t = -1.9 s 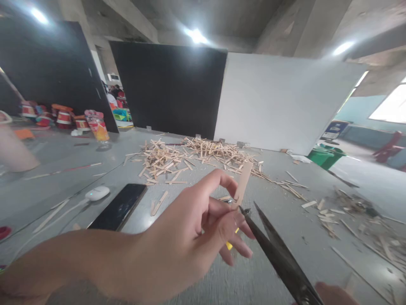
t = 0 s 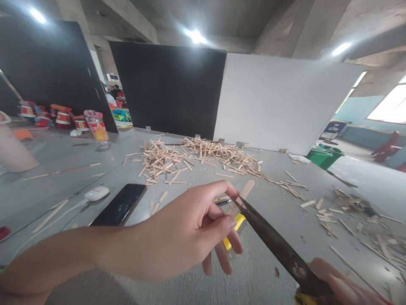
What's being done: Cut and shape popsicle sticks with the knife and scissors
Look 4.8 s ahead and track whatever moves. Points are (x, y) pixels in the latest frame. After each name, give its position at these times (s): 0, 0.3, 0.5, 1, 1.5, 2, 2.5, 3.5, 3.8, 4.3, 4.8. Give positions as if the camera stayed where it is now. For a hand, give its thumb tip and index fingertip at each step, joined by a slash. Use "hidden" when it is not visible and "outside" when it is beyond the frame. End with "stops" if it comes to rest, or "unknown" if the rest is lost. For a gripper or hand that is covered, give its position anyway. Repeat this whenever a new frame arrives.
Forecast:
scissors with red and yellow handles: hidden hidden hidden (290, 233) (268, 226) (267, 225) (268, 225) (262, 220) stops
yellow and black utility knife: (234, 230) (234, 230) (234, 230) (234, 230) (234, 230) (234, 230) (234, 230) (251, 224) (267, 223) (258, 215) (243, 216)
wooden popsicle stick: (242, 197) (241, 196) (238, 196) (237, 181) (238, 194) (239, 196) (239, 192) (239, 206) (228, 207) stops
left hand: (244, 215)/(242, 206) (242, 211)/(242, 206) (229, 194)/(232, 208) (221, 186)/(219, 205) (228, 201)/(222, 216) (227, 203)/(223, 216) (227, 200)/(225, 211) (237, 211)/(231, 222) (231, 214)/(234, 217) (231, 212)/(231, 218) (229, 217)/(231, 216)

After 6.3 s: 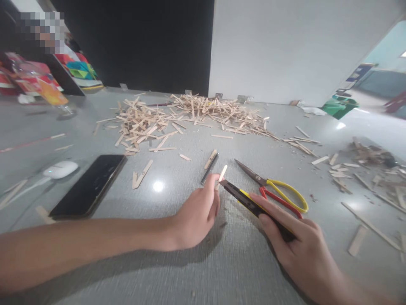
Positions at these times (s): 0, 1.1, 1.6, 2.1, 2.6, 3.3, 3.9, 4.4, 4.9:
yellow and black utility knife: (259, 211) (257, 213) (298, 190) hidden hidden hidden hidden hidden hidden
wooden popsicle stick: (221, 177) (220, 176) (240, 195) (243, 213) (234, 207) (237, 207) (225, 197) (221, 178) (227, 190)
left hand: (213, 203)/(224, 188) (223, 188)/(227, 187) (230, 202)/(237, 215) (237, 217)/(241, 223) (241, 212)/(239, 219) (242, 211)/(244, 217) (236, 193)/(231, 201) (227, 185)/(225, 171) (238, 202)/(235, 178)
right hand: (264, 216)/(251, 196) (262, 214)/(248, 194) (278, 198)/(269, 191) (251, 207)/(253, 210) (253, 206)/(254, 208) (251, 211)/(253, 213) (270, 202)/(260, 203) (315, 246)/(276, 187) (268, 218)/(274, 210)

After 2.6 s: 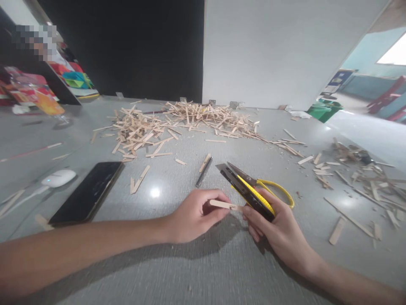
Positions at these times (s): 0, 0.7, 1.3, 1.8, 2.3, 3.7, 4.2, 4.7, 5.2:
yellow and black utility knife: (247, 192) (246, 195) (255, 189) (264, 206) (285, 231) (276, 244) (280, 246) (279, 248) (269, 253)
wooden popsicle stick: (226, 206) (228, 206) (217, 197) (214, 180) (219, 190) (226, 197) stops
left hand: (231, 210)/(230, 216) (232, 208)/(234, 214) (226, 193)/(222, 200) (218, 186)/(217, 174) (228, 200)/(226, 179) (231, 213)/(230, 207) (230, 212)/(227, 208) (228, 213)/(228, 208) (226, 213)/(227, 208)
right hand: (242, 204)/(244, 206) (240, 208)/(243, 211) (256, 199)/(248, 202) (288, 232)/(260, 186) (254, 213)/(259, 206) (245, 223)/(235, 206) (242, 222)/(234, 207) (243, 225)/(234, 209) (240, 228)/(230, 209)

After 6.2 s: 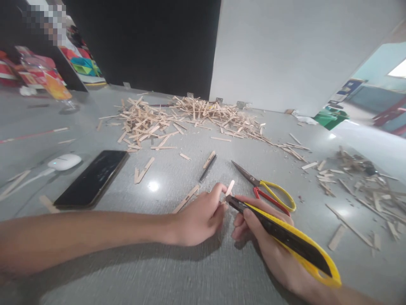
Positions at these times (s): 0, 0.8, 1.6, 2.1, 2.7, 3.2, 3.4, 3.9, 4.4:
yellow and black utility knife: (284, 235) (282, 247) (270, 248) (307, 233) (301, 230) (294, 221) (292, 225) (299, 233) (295, 233)
wooden popsicle stick: (228, 191) (228, 196) (228, 192) (238, 194) (237, 194) (238, 191) (238, 195) (241, 208) (241, 210)
left hand: (232, 205)/(230, 202) (240, 203)/(230, 204) (239, 197)/(233, 199) (236, 203)/(239, 203) (235, 204)/(239, 207) (231, 200)/(238, 205) (233, 200)/(239, 207) (235, 206)/(238, 210) (232, 213)/(237, 217)
right hand: (242, 207)/(233, 199) (244, 214)/(240, 210) (241, 222)/(240, 207) (258, 205)/(253, 202) (253, 202)/(248, 201) (252, 203)/(244, 199) (250, 208)/(243, 202) (255, 195)/(249, 188) (252, 198)/(245, 192)

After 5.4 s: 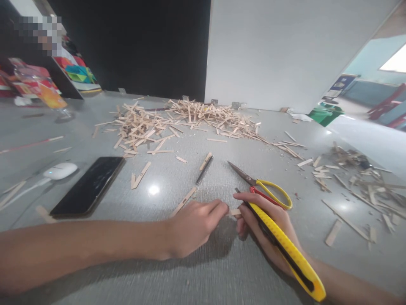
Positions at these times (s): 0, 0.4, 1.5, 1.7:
yellow and black utility knife: (279, 241) (284, 229) (277, 251) (279, 249)
wooden popsicle stick: (234, 213) (233, 207) (221, 207) (221, 205)
left hand: (212, 217)/(222, 224) (214, 210)/(221, 216) (240, 207)/(227, 205) (242, 211)/(229, 213)
right hand: (241, 206)/(234, 200) (245, 198)/(239, 191) (237, 215)/(236, 207) (240, 220)/(240, 213)

